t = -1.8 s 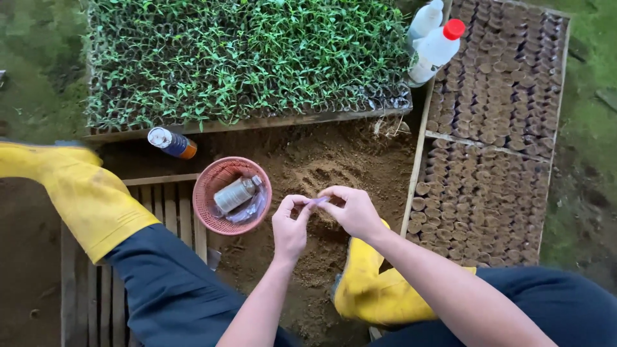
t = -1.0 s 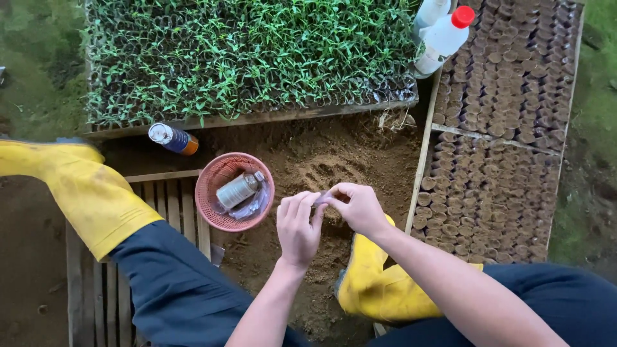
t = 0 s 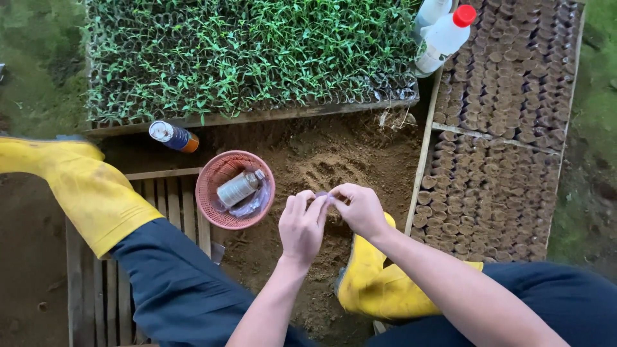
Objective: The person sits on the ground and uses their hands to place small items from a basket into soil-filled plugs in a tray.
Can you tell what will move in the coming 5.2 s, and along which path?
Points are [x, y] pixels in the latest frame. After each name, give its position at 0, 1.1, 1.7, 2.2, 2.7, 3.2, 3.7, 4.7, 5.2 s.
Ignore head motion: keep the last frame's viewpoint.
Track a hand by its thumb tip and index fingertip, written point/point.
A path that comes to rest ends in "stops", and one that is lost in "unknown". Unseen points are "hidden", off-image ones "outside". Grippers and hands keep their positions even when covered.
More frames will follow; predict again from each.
small translucent purple plastic seedling bag: [323, 198] [310, 193] [316, 191] [318, 191] [315, 189] [318, 191] [327, 194] [324, 208] [342, 212]
left hand: [329, 199]/[324, 199] [314, 205]/[316, 198] [319, 209]/[323, 201] [321, 212]/[324, 206] [319, 211]/[323, 202] [320, 213]/[324, 205] [329, 214]/[332, 203] [296, 193]/[332, 192] [323, 192]/[348, 203]
right hand: [330, 200]/[329, 197] [331, 201]/[330, 194] [336, 193]/[328, 188] [334, 195]/[316, 192] [337, 217]/[333, 201] [334, 191]/[320, 190] [329, 194]/[323, 187] [328, 204]/[328, 200] [346, 203]/[350, 197]

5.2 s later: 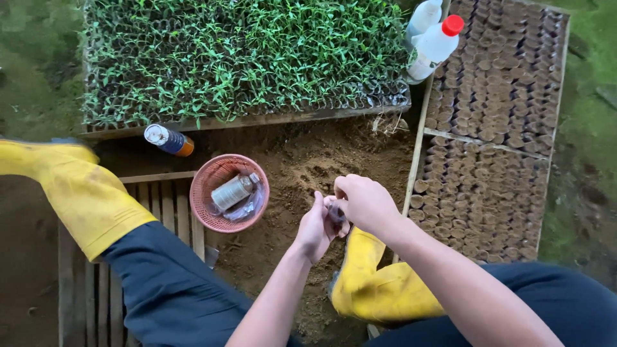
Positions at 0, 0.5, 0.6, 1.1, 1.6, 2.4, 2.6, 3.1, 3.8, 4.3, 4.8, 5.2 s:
small translucent purple plastic seedling bag: [335, 214] [333, 216] [333, 213] [331, 211] [330, 208] [297, 206] [298, 207] [309, 203] [304, 206] [305, 207] [298, 205] [297, 204]
left hand: [316, 194]/[341, 205] [321, 192]/[341, 201] [319, 190]/[342, 200] [311, 189]/[340, 199] [312, 191]/[338, 201] [277, 186]/[304, 196] [277, 184]/[306, 196] [286, 185]/[313, 194] [281, 188]/[310, 198] [281, 187]/[310, 197] [275, 187]/[303, 195] [273, 186]/[302, 195]
right hand: [339, 205]/[342, 199] [334, 204]/[338, 195] [338, 206]/[339, 196] [337, 211]/[338, 199] [334, 210]/[336, 198] [314, 206]/[311, 203] [317, 215]/[317, 214] [336, 194]/[329, 192] [335, 194]/[327, 190] [327, 195]/[330, 196] [332, 193]/[321, 190] [318, 190]/[327, 194]

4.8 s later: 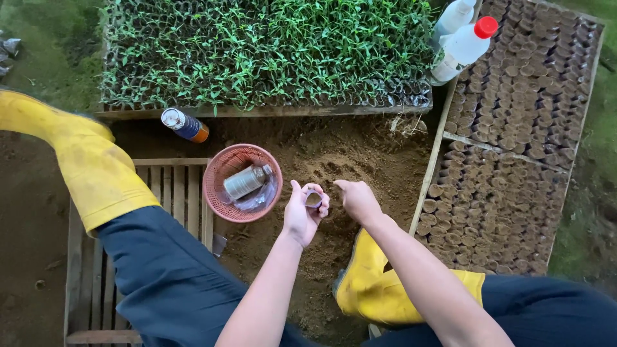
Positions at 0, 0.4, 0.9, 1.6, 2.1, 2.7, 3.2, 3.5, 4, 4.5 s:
small translucent purple plastic seedling bag: [313, 200] [312, 199] [311, 200] [330, 209] [334, 210] [339, 212] stops
left hand: [291, 179]/[319, 190] [289, 179]/[318, 190] [288, 179]/[317, 190] [306, 187]/[334, 201] [314, 187]/[339, 203] [321, 189]/[345, 204] [333, 189]/[344, 205] [330, 189]/[346, 203] [326, 186]/[343, 198] [316, 189]/[346, 200]
right hand: [346, 190]/[335, 186] [333, 186]/[341, 190] [329, 208]/[330, 207] [357, 208]/[351, 200] [343, 213]/[339, 214] [341, 211]/[345, 203] [341, 209]/[348, 199] [343, 212]/[349, 199] [340, 205]/[349, 198] [340, 210]/[349, 199]

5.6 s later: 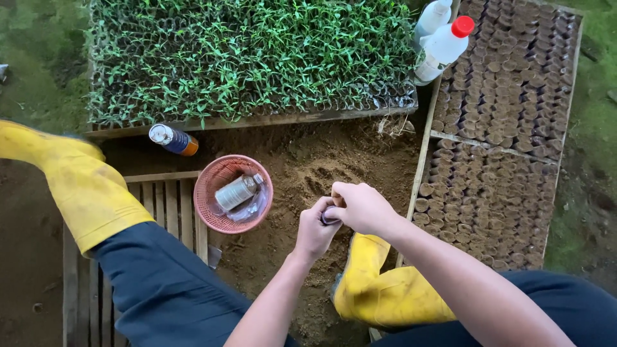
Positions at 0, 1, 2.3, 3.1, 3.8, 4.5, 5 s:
small translucent purple plastic seedling bag: [328, 216] [311, 207] [312, 206] [317, 206] [319, 206] stops
left hand: [342, 218]/[343, 206] [327, 202]/[322, 195] [328, 208]/[323, 196] [330, 211]/[326, 193] [329, 211]/[325, 190] [329, 214]/[327, 194] [335, 217]/[333, 199]
right hand: [329, 217]/[341, 207] [326, 212]/[324, 193] [340, 202]/[339, 198] [338, 204]/[335, 200] [330, 207]/[322, 206] [328, 203]/[324, 205] [332, 205]/[328, 204]

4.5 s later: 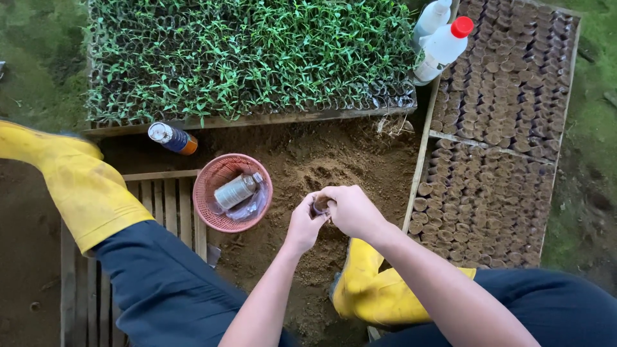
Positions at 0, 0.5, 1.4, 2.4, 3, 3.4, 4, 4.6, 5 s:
small translucent purple plastic seedling bag: [319, 207] [320, 210] [316, 206] [315, 208] [315, 209] [306, 207] [308, 209] [320, 211] [322, 217]
left hand: [328, 214]/[326, 194] [335, 217]/[332, 199] [326, 212]/[325, 193] [326, 211]/[325, 196] [325, 212]/[324, 195] [317, 206]/[313, 195] [321, 209]/[317, 200] [332, 214]/[331, 204] [332, 222]/[335, 208]
right hand: [328, 203]/[323, 205] [332, 205]/[328, 204] [329, 206]/[326, 209] [315, 207]/[324, 200] [314, 213]/[323, 200] [338, 201]/[329, 197] [329, 204]/[323, 200] [340, 213]/[331, 209] [334, 216]/[325, 216]

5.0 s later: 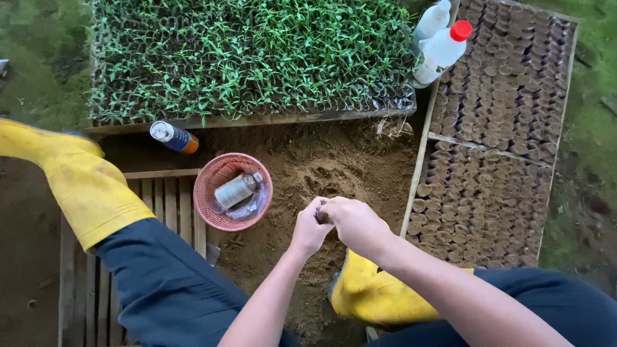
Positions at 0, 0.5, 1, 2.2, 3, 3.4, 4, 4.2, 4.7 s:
left hand: [332, 221]/[335, 207] [333, 218]/[335, 207] [326, 218]/[330, 205] [328, 214]/[328, 198] [329, 216]/[328, 199] [332, 214]/[333, 205] [337, 223]/[335, 209] [337, 217]/[334, 207] [328, 204]/[323, 198]
right hand: [334, 215]/[325, 215] [328, 224]/[328, 211] [332, 216]/[325, 209] [334, 216]/[322, 213] [332, 211]/[324, 207] [320, 215]/[326, 202] [322, 219]/[329, 202] [317, 212]/[322, 198] [336, 228]/[340, 205]

